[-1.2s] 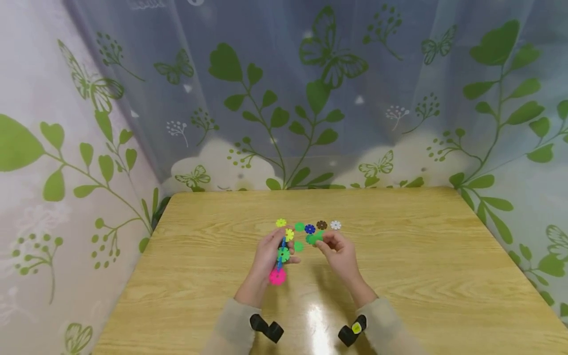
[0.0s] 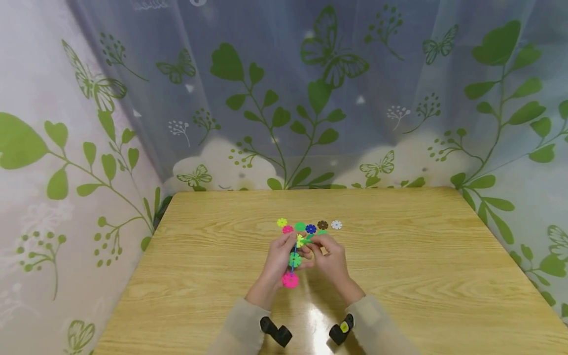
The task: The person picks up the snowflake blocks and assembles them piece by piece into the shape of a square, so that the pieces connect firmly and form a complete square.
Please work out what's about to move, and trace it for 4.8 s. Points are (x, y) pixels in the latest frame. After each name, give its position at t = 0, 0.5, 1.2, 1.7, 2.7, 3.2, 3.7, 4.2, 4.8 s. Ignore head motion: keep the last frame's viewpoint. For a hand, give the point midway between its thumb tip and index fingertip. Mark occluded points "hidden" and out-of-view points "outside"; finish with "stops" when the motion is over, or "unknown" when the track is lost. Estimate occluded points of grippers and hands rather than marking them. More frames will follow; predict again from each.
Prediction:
white snowflake block: (336, 225) (336, 225) (336, 225) (336, 225) (337, 226) (334, 232) (317, 237) (312, 239) (309, 243)
right hand: (308, 241) (309, 238) (324, 228) (336, 222) (334, 224) (330, 227) (314, 233) (310, 235) (308, 240)

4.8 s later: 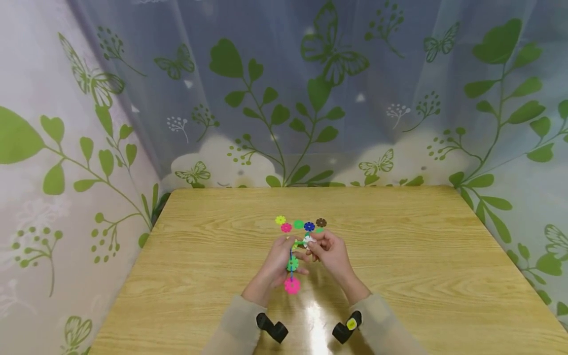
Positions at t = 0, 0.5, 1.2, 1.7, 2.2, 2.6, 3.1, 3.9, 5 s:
multicolored snowflake block assembly: (293, 264) (289, 263) (282, 264) (281, 263) (283, 265) (284, 265) (283, 263) (284, 264) (286, 267)
green snowflake block: (319, 231) (319, 231) (319, 231) (319, 231) (319, 231) (321, 232) (319, 235) (314, 241) (312, 245)
right hand: (307, 238) (307, 235) (310, 232) (321, 228) (321, 227) (320, 229) (319, 231) (314, 239) (313, 242)

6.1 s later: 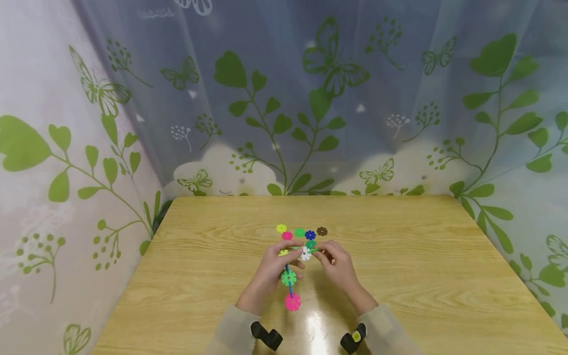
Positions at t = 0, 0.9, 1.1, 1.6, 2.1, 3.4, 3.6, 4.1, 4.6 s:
multicolored snowflake block assembly: (288, 278) (277, 275) (277, 275) (277, 276) (277, 275) (277, 275) (277, 275) (280, 276) (280, 280)
white snowflake block: (305, 253) (293, 251) stops
green snowflake block: (313, 251) (302, 249) stops
left hand: (303, 243) (291, 242) (291, 242) (292, 243) (292, 243) (292, 243) (293, 243) (295, 243) (295, 248)

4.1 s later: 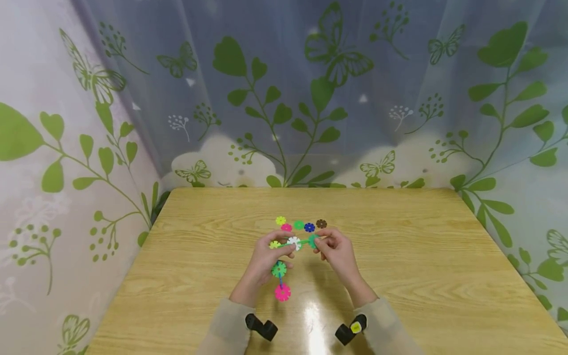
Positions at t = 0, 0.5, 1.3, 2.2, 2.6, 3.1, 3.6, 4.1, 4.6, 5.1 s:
multicolored snowflake block assembly: (280, 269) (279, 273) (279, 271) (287, 272) (297, 279) (297, 284) (298, 284) (295, 282) (291, 279) (292, 277)
white snowflake block: (294, 243) (292, 245) (289, 244) (298, 244) (299, 247) (296, 264) (294, 264) (290, 260) (285, 259) (285, 256)
teal snowflake block: (312, 241) (310, 243) (306, 243) (313, 235) (311, 235) (302, 244) (299, 242) (294, 241) (290, 239) (290, 238)
right hand: (313, 234) (311, 238) (308, 238) (312, 226) (312, 226) (303, 233) (307, 230) (319, 225) stops

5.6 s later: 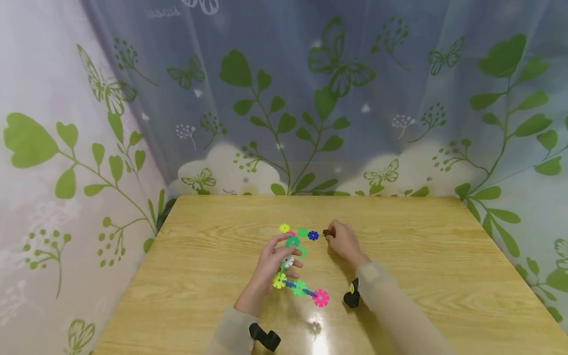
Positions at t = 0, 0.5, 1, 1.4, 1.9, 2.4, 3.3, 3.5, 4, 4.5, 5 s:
multicolored snowflake block assembly: (295, 281) (295, 279) (295, 279) (296, 278) (300, 278) (304, 278) (308, 283) (302, 285) (301, 288) (296, 284) (292, 283)
green snowflake block: hidden hidden hidden hidden hidden (291, 270) (294, 275) (289, 275) (289, 280) (282, 277) (278, 276)
teal snowflake block: (293, 243) (292, 241) (291, 240) (292, 239) (294, 239) (295, 240) (298, 243) (295, 244) (292, 246) (283, 244) (279, 241)
brown snowflake block: (328, 233) (325, 236) (320, 243) (311, 243) (305, 242) (305, 242) (306, 244) (304, 247) (302, 250) (295, 248) (291, 247)
right hand: (325, 231) (324, 232) (320, 238) (312, 240) (306, 242) (307, 240) (308, 244) (305, 245) (302, 247) (303, 241) (314, 235)

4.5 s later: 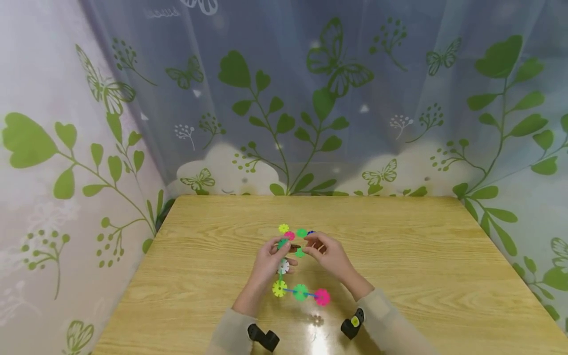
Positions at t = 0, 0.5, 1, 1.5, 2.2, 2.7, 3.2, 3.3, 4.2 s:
dark blue snowflake block: (311, 233) (311, 233) (312, 234) (316, 235) (315, 241) (308, 243) (305, 244) (305, 244) (305, 252)
right hand: (303, 241) (314, 234) (312, 230) (314, 233) (315, 236) (307, 237) (304, 238) (304, 238) (306, 248)

